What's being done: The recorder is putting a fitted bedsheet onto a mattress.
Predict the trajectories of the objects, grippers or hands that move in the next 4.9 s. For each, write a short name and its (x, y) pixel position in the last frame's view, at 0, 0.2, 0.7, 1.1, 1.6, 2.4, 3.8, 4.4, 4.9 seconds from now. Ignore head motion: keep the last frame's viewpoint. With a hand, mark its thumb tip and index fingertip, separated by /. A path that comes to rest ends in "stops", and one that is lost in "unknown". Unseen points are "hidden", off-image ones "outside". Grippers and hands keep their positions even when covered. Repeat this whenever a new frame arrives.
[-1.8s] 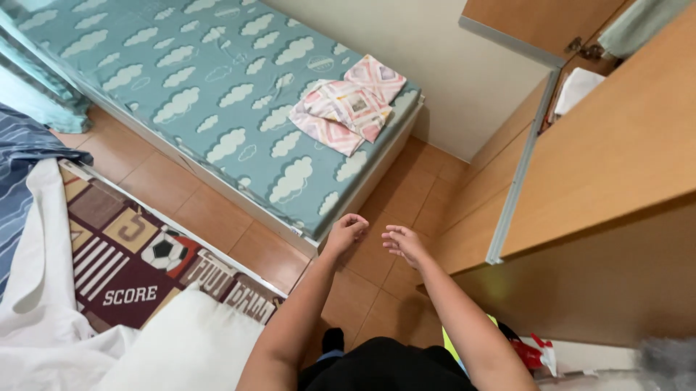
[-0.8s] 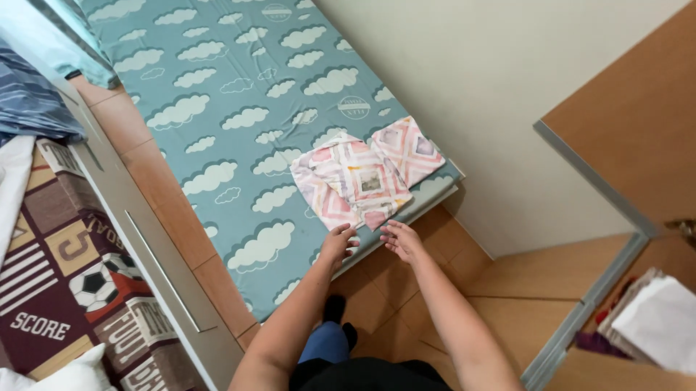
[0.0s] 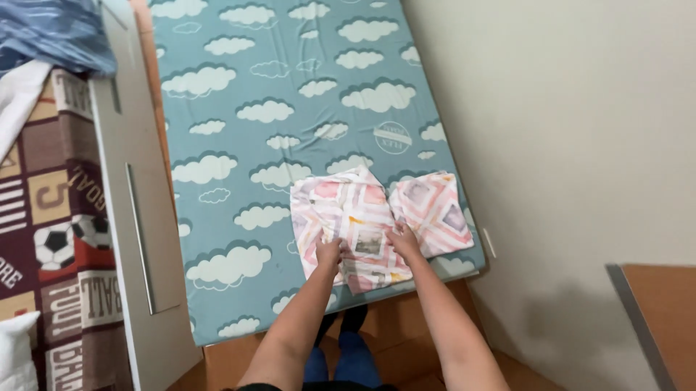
pink patterned fitted sheet: (362, 228) (369, 221) (368, 204) (304, 217) (240, 189) (232, 158) stops
large folded pink patterned linen: (310, 223) (310, 223) (310, 223) (310, 223) (310, 223) (310, 223) (310, 223) (309, 162) (260, 151)
small folded pink patterned pillowcase: (432, 213) (432, 213) (432, 213) (432, 213) (432, 213) (371, 158) (322, 149) (306, 124) (247, 112)
left hand: (341, 239)/(322, 232) (358, 231)/(353, 232) (375, 220)/(375, 214) (286, 218)/(287, 213) (205, 190)/(197, 185) (340, 182)/(339, 185) (307, 157)/(276, 149) (294, 144)/(283, 120) (236, 143)/(240, 127)
right hand: (386, 231)/(395, 222) (385, 220)/(393, 213) (392, 218)/(378, 225) (323, 221)/(321, 225) (260, 192)/(268, 181) (383, 187)/(387, 185) (339, 157)/(359, 144) (329, 147)/(327, 133) (279, 129)/(276, 110)

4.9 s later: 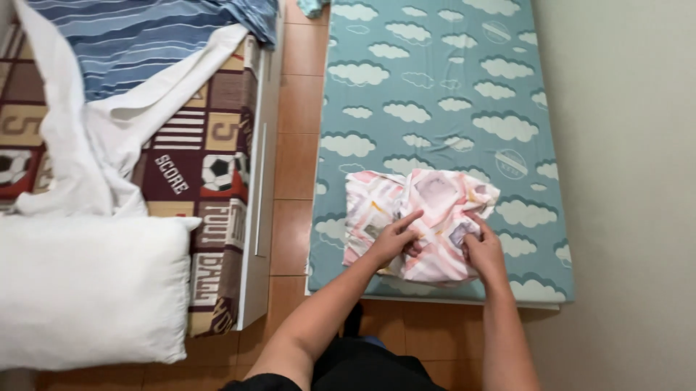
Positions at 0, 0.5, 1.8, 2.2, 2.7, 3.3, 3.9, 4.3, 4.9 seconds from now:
pink patterned fitted sheet: (373, 215) (373, 215) (373, 215) (373, 215) (343, 168) (352, 188) (401, 154) (383, 135) (389, 144)
large folded pink patterned linen: (437, 250) (296, 182) (67, 238) (67, 238) hidden hidden hidden hidden hidden
small folded pink patterned pillowcase: (446, 214) (238, 155) (3, 208) (3, 208) hidden hidden hidden hidden hidden
left hand: (415, 233)/(421, 215) (236, 183)/(238, 165) (89, 189)/(89, 181) (236, 169)/(238, 161) (318, 160)/(320, 158) (345, 168)/(348, 165) (368, 123)/(377, 121) (404, 94)/(408, 93) (371, 110)/(389, 97)
right hand: (466, 237)/(466, 214) (286, 170)/(275, 144) (138, 191)/(135, 184) (279, 184)/(283, 179) (357, 218)/(357, 218) (360, 216)/(356, 218) (414, 155)/(407, 152) (399, 147)/(403, 156) (437, 140)/(436, 138)

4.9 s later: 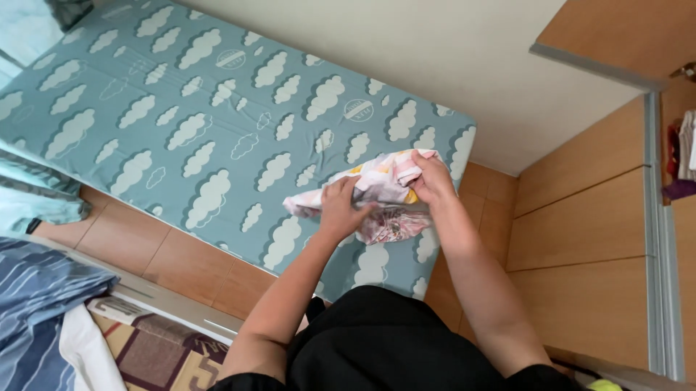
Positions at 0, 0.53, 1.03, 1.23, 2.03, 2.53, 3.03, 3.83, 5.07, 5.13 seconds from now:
pink patterned fitted sheet: (381, 193) (386, 199) (393, 198) (389, 202) (360, 179) (349, 161) (319, 140) (283, 138) (264, 128) (266, 128)
left hand: (368, 201)/(360, 179) (378, 168)/(376, 163) (377, 202)/(376, 193) (361, 185)/(364, 181) (303, 149)/(303, 143) (329, 205)/(333, 198) (343, 170)/(341, 159) (191, 132)/(195, 134) (265, 165)/(270, 170) (261, 161)/(268, 166)
right hand: (416, 152)/(409, 151) (415, 205)/(419, 205) (415, 176)/(402, 175) (410, 182)/(396, 183) (397, 237)/(400, 237) (391, 225)/(396, 229) (368, 161)/(367, 157) (401, 136)/(406, 126) (316, 177)/(321, 172) (317, 171)/(324, 173)

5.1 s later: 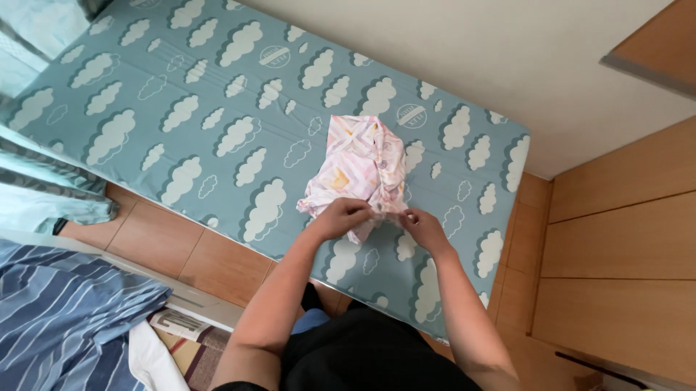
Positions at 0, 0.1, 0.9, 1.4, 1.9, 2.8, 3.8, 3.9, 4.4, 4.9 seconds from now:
pink patterned fitted sheet: (359, 172) (360, 172) (352, 160) (331, 141) (291, 123) (223, 122) (169, 99) (154, 92) (144, 95) (137, 110)
left hand: (371, 217)/(372, 220) (365, 212)/(368, 215) (305, 146)/(302, 122) (275, 125)/(275, 114) (268, 118)/(253, 106) (139, 80)/(146, 92) (82, 21)/(98, 29) (72, 20)/(90, 30) (99, 68)/(105, 89) (68, 61)/(72, 60)
right hand: (401, 218)/(403, 212) (402, 213)/(406, 213) (321, 183)/(331, 171) (314, 140)/(312, 142) (276, 77)/(274, 83) (221, 149)/(222, 139) (195, 95)/(197, 98) (179, 86)/(180, 90) (119, 85)/(120, 87) (113, 125)/(135, 118)

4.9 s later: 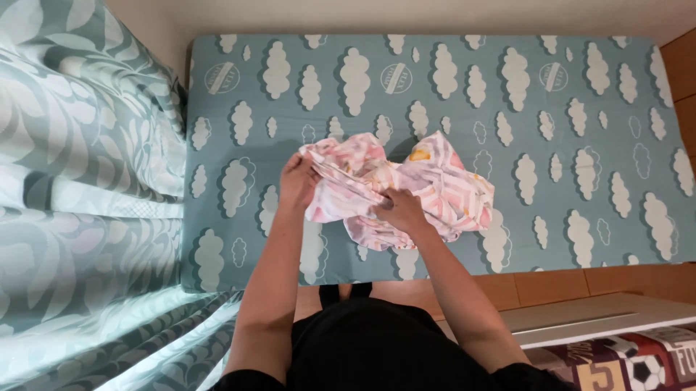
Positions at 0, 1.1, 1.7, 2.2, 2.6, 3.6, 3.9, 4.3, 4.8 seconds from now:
pink patterned fitted sheet: (397, 193) (444, 175) (436, 162) (378, 142) (343, 112) (283, 131) (297, 140) (303, 145) (329, 135)
left hand: (308, 155)/(312, 152) (375, 171)/(378, 172) (339, 158)/(344, 156) (261, 153)/(259, 156) (233, 142)/(237, 143) (199, 166)/(197, 158) (226, 180)/(224, 179) (279, 174)/(273, 169) (331, 160)/(325, 162)
right hand: (373, 213)/(383, 198) (376, 177)/(376, 177) (345, 152)/(340, 153) (309, 109)/(306, 112) (265, 93)/(260, 89) (212, 99)/(202, 89) (220, 116)/(209, 95) (299, 153)/(298, 142) (340, 160)/(346, 131)

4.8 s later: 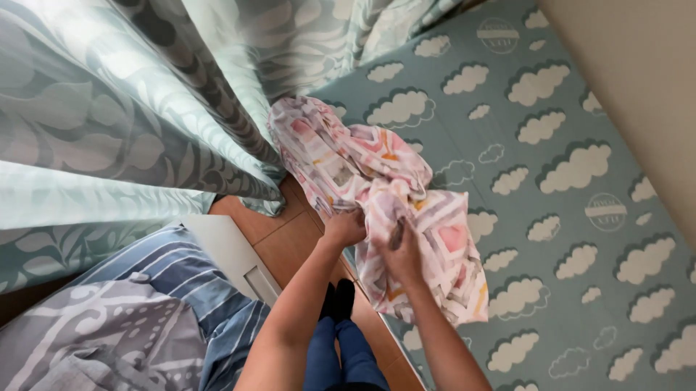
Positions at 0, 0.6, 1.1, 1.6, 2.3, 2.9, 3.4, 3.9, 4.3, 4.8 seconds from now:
pink patterned fitted sheet: (386, 206) (407, 196) (396, 191) (389, 207) (370, 212) (344, 232) (371, 216) (446, 192) (445, 177) (455, 157)
left hand: (368, 228)/(360, 221) (392, 230)/(379, 220) (383, 227)/(377, 218) (341, 162)/(340, 161) (333, 142)/(328, 138) (357, 151)/(373, 150) (369, 110)/(382, 95) (444, 109)/(467, 80) (451, 47)/(449, 53) (493, 63)/(511, 38)
right hand: (376, 239)/(404, 219) (530, 163)/(549, 152) (432, 230)/(450, 211) (418, 180)/(418, 172) (404, 225)/(401, 214) (385, 146)/(385, 138) (390, 213)/(394, 211) (501, 123)/(513, 114) (501, 182)/(506, 179) (541, 65)/(539, 68)

